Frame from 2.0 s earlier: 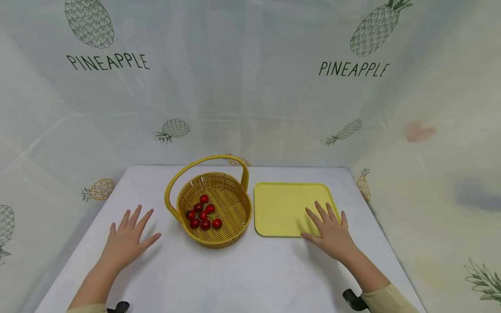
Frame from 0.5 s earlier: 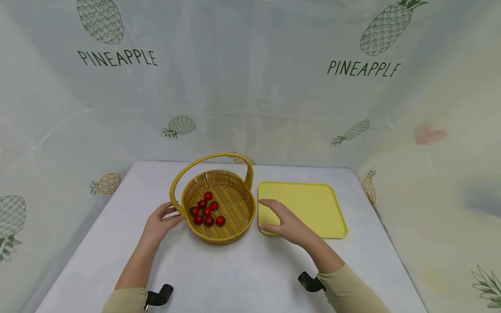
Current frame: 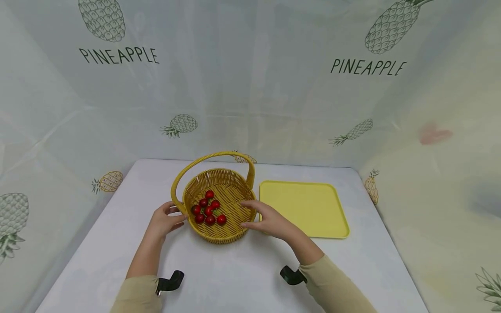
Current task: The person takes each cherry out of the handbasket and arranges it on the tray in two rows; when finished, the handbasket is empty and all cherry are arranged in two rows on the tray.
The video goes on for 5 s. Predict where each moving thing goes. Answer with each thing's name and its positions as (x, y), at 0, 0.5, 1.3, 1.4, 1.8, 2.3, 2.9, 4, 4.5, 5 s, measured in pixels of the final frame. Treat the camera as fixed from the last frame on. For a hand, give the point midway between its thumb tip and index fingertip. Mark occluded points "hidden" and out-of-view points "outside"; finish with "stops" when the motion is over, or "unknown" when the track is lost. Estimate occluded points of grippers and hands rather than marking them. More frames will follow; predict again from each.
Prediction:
red cherry: (222, 220) (222, 220) (222, 220) (222, 220) (222, 220) (221, 219) (219, 221) (224, 221) (239, 214) (257, 210)
right hand: (240, 217) (228, 215) (223, 216) (223, 216) (221, 220) (220, 222) (219, 224) (223, 225) (239, 219) (257, 215)

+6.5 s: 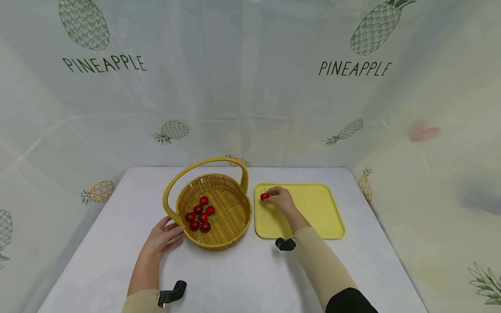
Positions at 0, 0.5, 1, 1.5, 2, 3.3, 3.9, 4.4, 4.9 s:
right hand: (267, 198) (265, 199) (264, 199) (265, 198) (264, 196) (214, 218) (201, 230) (199, 235) (200, 236)

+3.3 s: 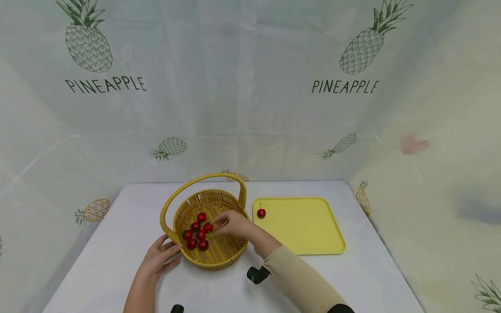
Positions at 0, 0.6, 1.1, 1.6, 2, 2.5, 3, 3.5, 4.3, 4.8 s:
red cherry: (203, 244) (203, 244) (201, 244) (202, 244) (204, 243) (212, 240) (224, 235) (236, 227) (258, 217) (268, 215)
right hand: (212, 233) (198, 246) (196, 250) (197, 252) (200, 252) (209, 247) (222, 243) (234, 234) (257, 222) (267, 219)

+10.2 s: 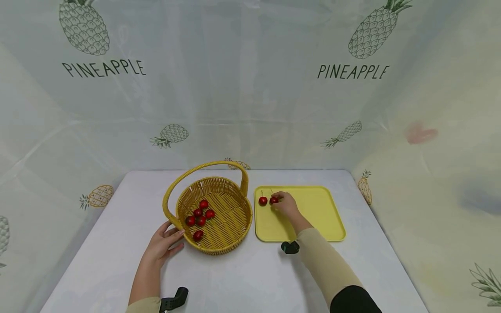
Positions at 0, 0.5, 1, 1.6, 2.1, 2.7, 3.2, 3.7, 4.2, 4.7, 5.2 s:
right hand: (273, 203) (273, 203) (273, 203) (275, 199) (268, 197) (243, 208) (219, 223) (206, 237) (199, 239) (198, 239) (196, 243)

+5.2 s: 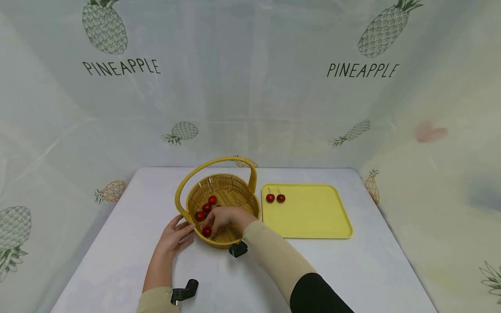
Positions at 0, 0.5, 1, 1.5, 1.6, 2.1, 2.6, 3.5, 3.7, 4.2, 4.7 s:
red cherry: (207, 231) (208, 234) (214, 228) (222, 221) (225, 219) (239, 215) (257, 212) (284, 213) (286, 213) stops
right hand: (206, 237) (207, 238) (213, 233) (221, 225) (224, 224) (238, 219) (257, 216) (286, 216) (288, 216) (290, 218) (292, 214)

